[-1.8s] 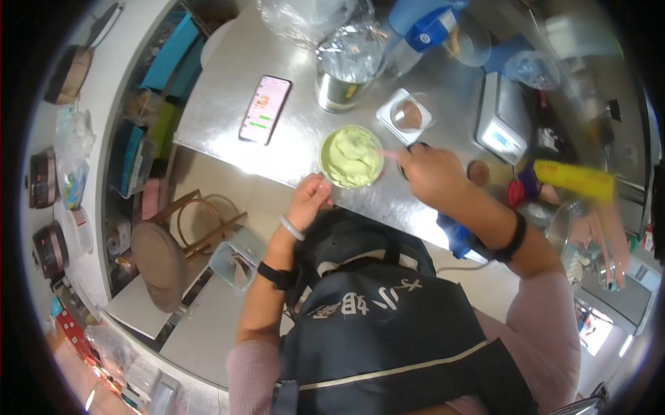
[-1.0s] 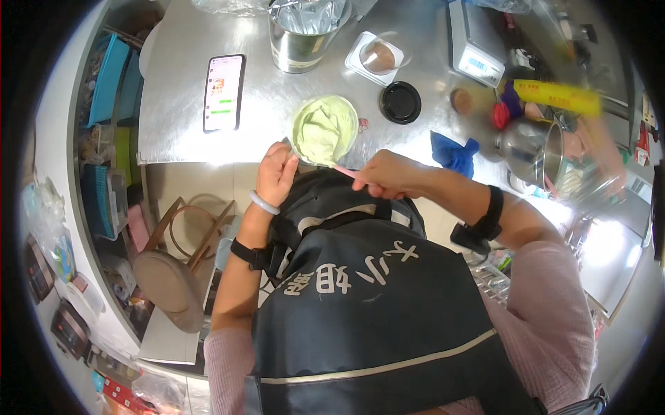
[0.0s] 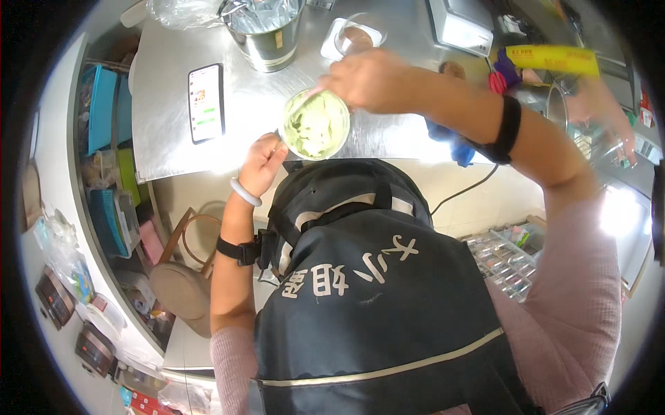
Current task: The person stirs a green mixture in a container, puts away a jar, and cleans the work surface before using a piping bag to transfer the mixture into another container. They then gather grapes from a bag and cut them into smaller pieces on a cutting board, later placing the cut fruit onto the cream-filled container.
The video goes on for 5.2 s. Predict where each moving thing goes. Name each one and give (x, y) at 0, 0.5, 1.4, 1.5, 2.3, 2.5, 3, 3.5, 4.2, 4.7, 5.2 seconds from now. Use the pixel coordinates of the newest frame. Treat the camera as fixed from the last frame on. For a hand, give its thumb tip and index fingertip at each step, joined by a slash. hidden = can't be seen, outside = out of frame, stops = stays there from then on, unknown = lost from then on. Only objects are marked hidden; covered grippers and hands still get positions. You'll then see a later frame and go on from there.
measuring cup of green cream: (315, 123) (310, 123) (302, 122) (304, 124) (312, 128) (338, 100) (431, 20) (423, 18) stops
pink spatula: (310, 96) (331, 108) (325, 115) (324, 130) (374, 133) (414, 104) (472, 14) (452, 6) stops
green tin can: (266, 41) (266, 41) (266, 41) (266, 41) (266, 41) (266, 41) (266, 41) (266, 41) (266, 41) (266, 57) (246, 115)
black round lid: (385, 80) (385, 80) (385, 80) (385, 80) (385, 80) (385, 80) (422, 94) (459, 80) (393, 99) (380, 83) (380, 83)
silver foil bag: (260, 13) (260, 13) (260, 13) (260, 13) (260, 13) (260, 13) (260, 13) (260, 13) outside (270, 38) (251, 93)
left hand: (284, 148)/(275, 157) (283, 154)/(274, 166) (278, 156)/(272, 167) (273, 149)/(267, 163) (271, 157)/(268, 174) (286, 131)/(284, 153) (413, 40)/(415, 57) (410, 63)/(399, 57) outside (265, 34)/(271, 21) (239, 82)/(231, 92)
right hand: (351, 101)/(348, 92) (361, 113)/(342, 106) (347, 130)/(346, 128) (351, 139)/(351, 136) (393, 87)/(384, 110) (397, 90)/(415, 64) (411, 120)/(417, 87) (476, 89)/(439, 79) (388, 127)/(398, 82) (281, 29)/outside (253, 87)/(247, 67)

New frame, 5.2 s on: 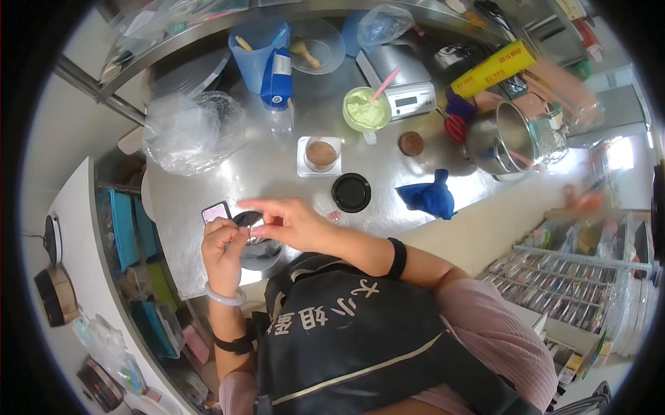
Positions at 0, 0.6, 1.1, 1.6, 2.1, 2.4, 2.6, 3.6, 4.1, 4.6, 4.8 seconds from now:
green tin can: (258, 245) (256, 249) (268, 259) (277, 251) (282, 253) (295, 259) (297, 258) (286, 256) (293, 247) (288, 255) (289, 253)
black round lid: (351, 193) (351, 193) (351, 193) (351, 193) (351, 193) (351, 193) (351, 193) (351, 191) (322, 219) (285, 246) (287, 247)
silver foil bag: (257, 239) (259, 246) (267, 255) (276, 246) (279, 247) (289, 247) (289, 248) (283, 252) (287, 245) hidden hidden
small pink clip: (334, 217) (334, 217) (334, 217) (320, 218) (298, 220) (275, 235) (272, 237) (287, 243) (290, 237) hidden hidden
left hand: (246, 232)/(243, 239) (252, 247)/(246, 242) (257, 243)/(254, 244) (269, 248)/(267, 243) (271, 251)/(269, 247) (280, 248)/(278, 238) (279, 246)/(277, 238) (284, 276)/(272, 249) (280, 267)/(264, 232) (271, 248)/(265, 232) (271, 249)/(265, 233)
right hand: (257, 235)/(247, 219) (264, 247)/(259, 237) (275, 253)/(273, 241) (319, 223)/(312, 207) (308, 213)/(305, 206) (283, 240)/(278, 224) (284, 244)/(278, 223) (341, 212)/(360, 172) (319, 248)/(313, 201) (290, 281)/(268, 241) (289, 281)/(269, 239)

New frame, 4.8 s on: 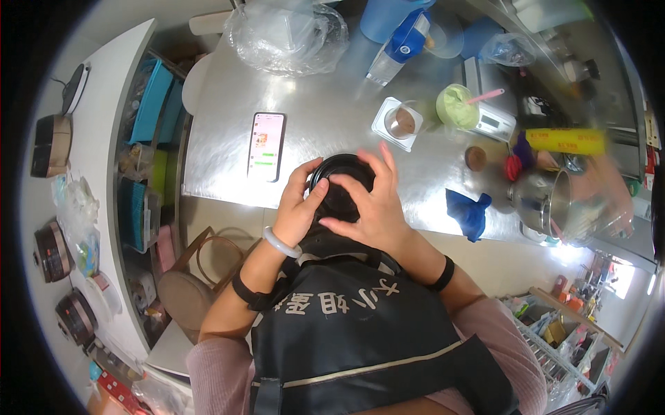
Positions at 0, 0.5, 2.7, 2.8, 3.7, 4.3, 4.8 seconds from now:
smartphone: (266, 147) (266, 147) hidden hidden (253, 144) (269, 131) (269, 131)
blue cloth: (469, 213) (469, 213) (469, 213) (469, 213) (469, 213) (469, 213) (456, 201)
left hand: (324, 181)/(320, 163) (319, 187)/(307, 157) (54, 164)/(54, 152) (53, 162)/(54, 150) (82, 182)/(90, 167) (177, 189)/(189, 172) (355, 136)/(375, 87)
right hand: (327, 222)/(336, 169) (365, 213)/(385, 159) unknown

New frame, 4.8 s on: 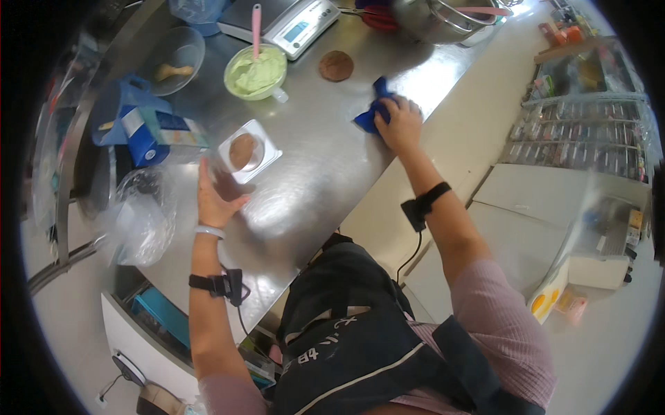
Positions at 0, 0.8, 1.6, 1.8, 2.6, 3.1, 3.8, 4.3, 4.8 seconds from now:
smartphone: (212, 270) (212, 270) (212, 270) (212, 270) (210, 273) (230, 269) (226, 268) stops
clear cake cup with white base: (247, 151) (237, 177) (242, 226) (262, 208) (257, 207) stops
blue cloth: (378, 112) (294, 133) (308, 213) (367, 226) (418, 90) (399, 77) stops
left hand: (246, 198)/(205, 159) (249, 203)/(211, 169) (259, 250)/(212, 223) (273, 232)/(231, 197) (245, 261)/(207, 238) (250, 296)/(210, 281) (249, 295)/(214, 284) (249, 298)/(209, 284) (247, 300)/(207, 286)
right hand: (375, 117)/(385, 97) (289, 148)/(282, 125) (303, 239)/(294, 230) (370, 238)/(368, 230) (401, 110)/(424, 84) (268, 272)/(265, 264) (240, 299)/(226, 284) (237, 286)/(222, 270) (240, 290)/(230, 277)

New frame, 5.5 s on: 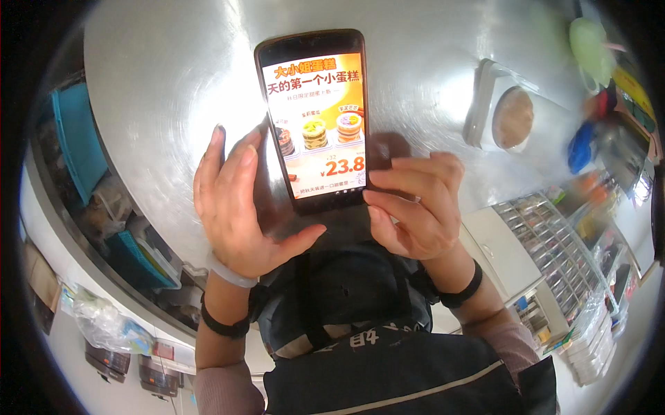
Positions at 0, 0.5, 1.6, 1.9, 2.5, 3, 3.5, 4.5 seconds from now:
measuring cup of green cream: (590, 50) (590, 50) (590, 50) (577, 36) (563, 111) (573, 115) stops
left hand: (320, 218)/(253, 139) (332, 320)/(308, 330) (574, 90)/(555, 51) (566, 60)/(541, 48) (538, 144)/(525, 143) (514, 157)/(514, 156) (491, 204)/(472, 207) (550, 213)/(550, 211)
right hand: (373, 202)/(377, 196) (457, 240)/(459, 254) (572, 147)/(577, 137) (569, 147)/(575, 137) (556, 179)/(555, 176) (556, 181)/(556, 179) (545, 161)/(551, 148) (498, 238)/(493, 239)

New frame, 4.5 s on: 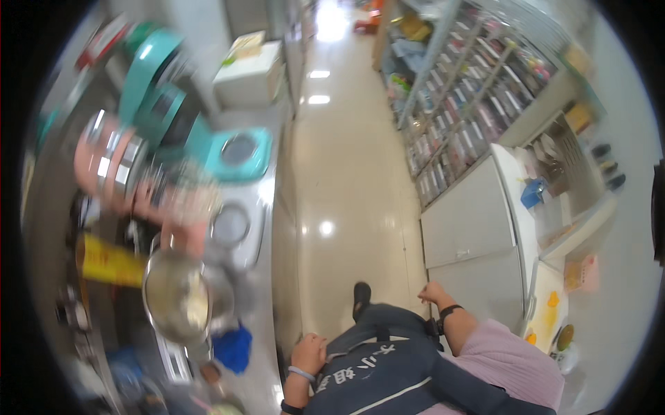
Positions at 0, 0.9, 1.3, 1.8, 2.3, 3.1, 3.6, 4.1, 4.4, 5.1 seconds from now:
clear plastic piping bag: hidden hidden hidden hidden (426, 1) outside (418, 21) (407, 71) (412, 113) (421, 240)
left hand: (323, 347)/(325, 340) (339, 99)/(335, 96) (341, 54)/(339, 53) (361, 35)/(361, 35) (398, 10)/(403, 9) outside (405, 20)/(413, 20) (401, 72)/(402, 74) (423, 113)/(425, 117) (446, 242)/(444, 244)
right hand: (417, 295)/(420, 298) (401, 68)/(402, 74) (408, 12)/(408, 13) outside (428, 2)/(430, 2) outside (410, 20)/(409, 22) (393, 73)/(396, 75) (398, 110)/(402, 113) (389, 264)/(393, 256)

